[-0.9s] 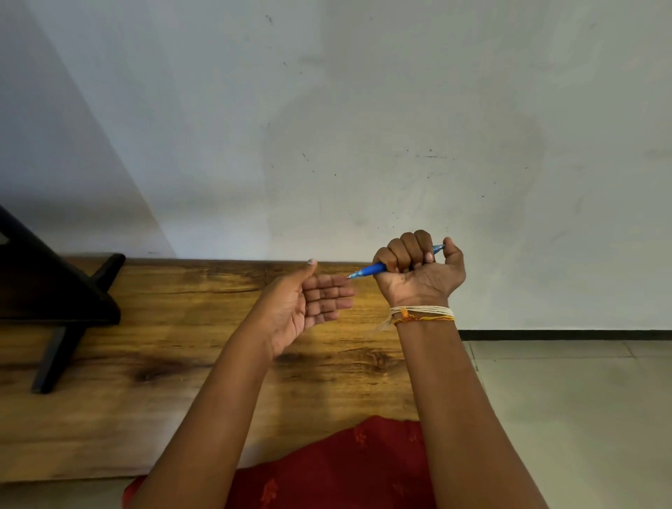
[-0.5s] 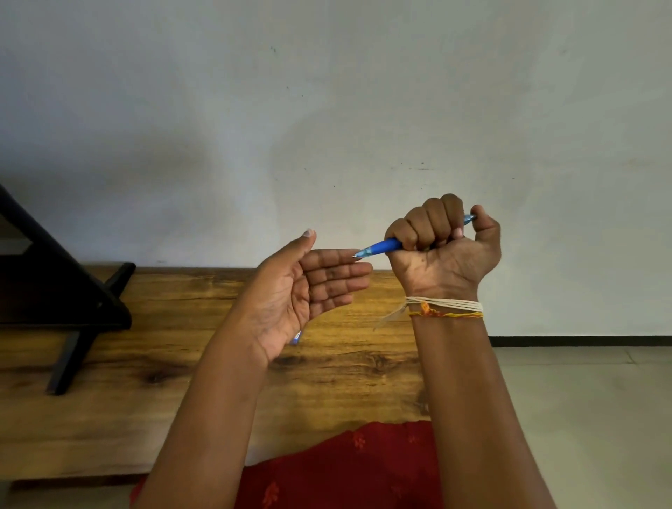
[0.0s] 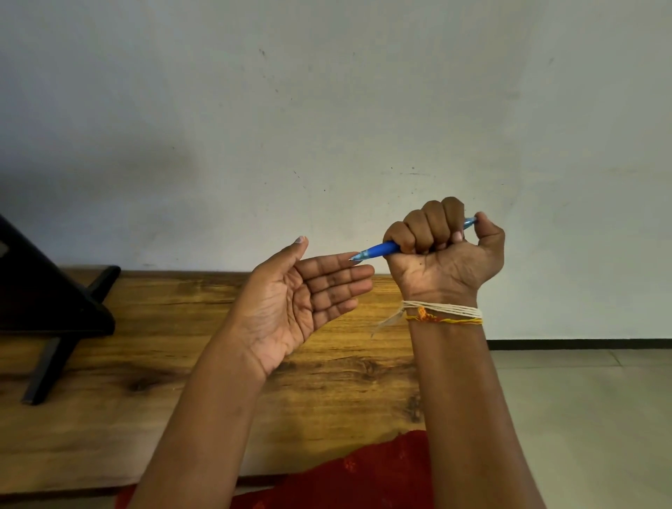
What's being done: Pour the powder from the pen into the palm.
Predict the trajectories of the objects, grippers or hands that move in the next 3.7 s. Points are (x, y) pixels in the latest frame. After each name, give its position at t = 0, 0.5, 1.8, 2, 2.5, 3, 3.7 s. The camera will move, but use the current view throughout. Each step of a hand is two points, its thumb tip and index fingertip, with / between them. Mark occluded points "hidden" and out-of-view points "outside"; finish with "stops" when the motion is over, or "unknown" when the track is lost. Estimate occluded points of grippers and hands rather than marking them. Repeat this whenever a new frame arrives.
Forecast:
blue mechanical pen: (414, 240) (417, 237) (416, 230) (416, 230) (414, 232) (352, 271) (322, 328)
left hand: (310, 239)/(363, 263) (305, 239)/(363, 265) (301, 234)/(359, 257) (294, 232)/(353, 254) (292, 233)/(349, 256) (287, 291)/(306, 305) (296, 338)/(290, 336)
right hand: (470, 213)/(450, 240) (473, 210)/(456, 237) (476, 202)/(457, 231) (479, 202)/(456, 231) (473, 204)/(451, 231) (366, 254)/(372, 251) (316, 313)/(323, 318)

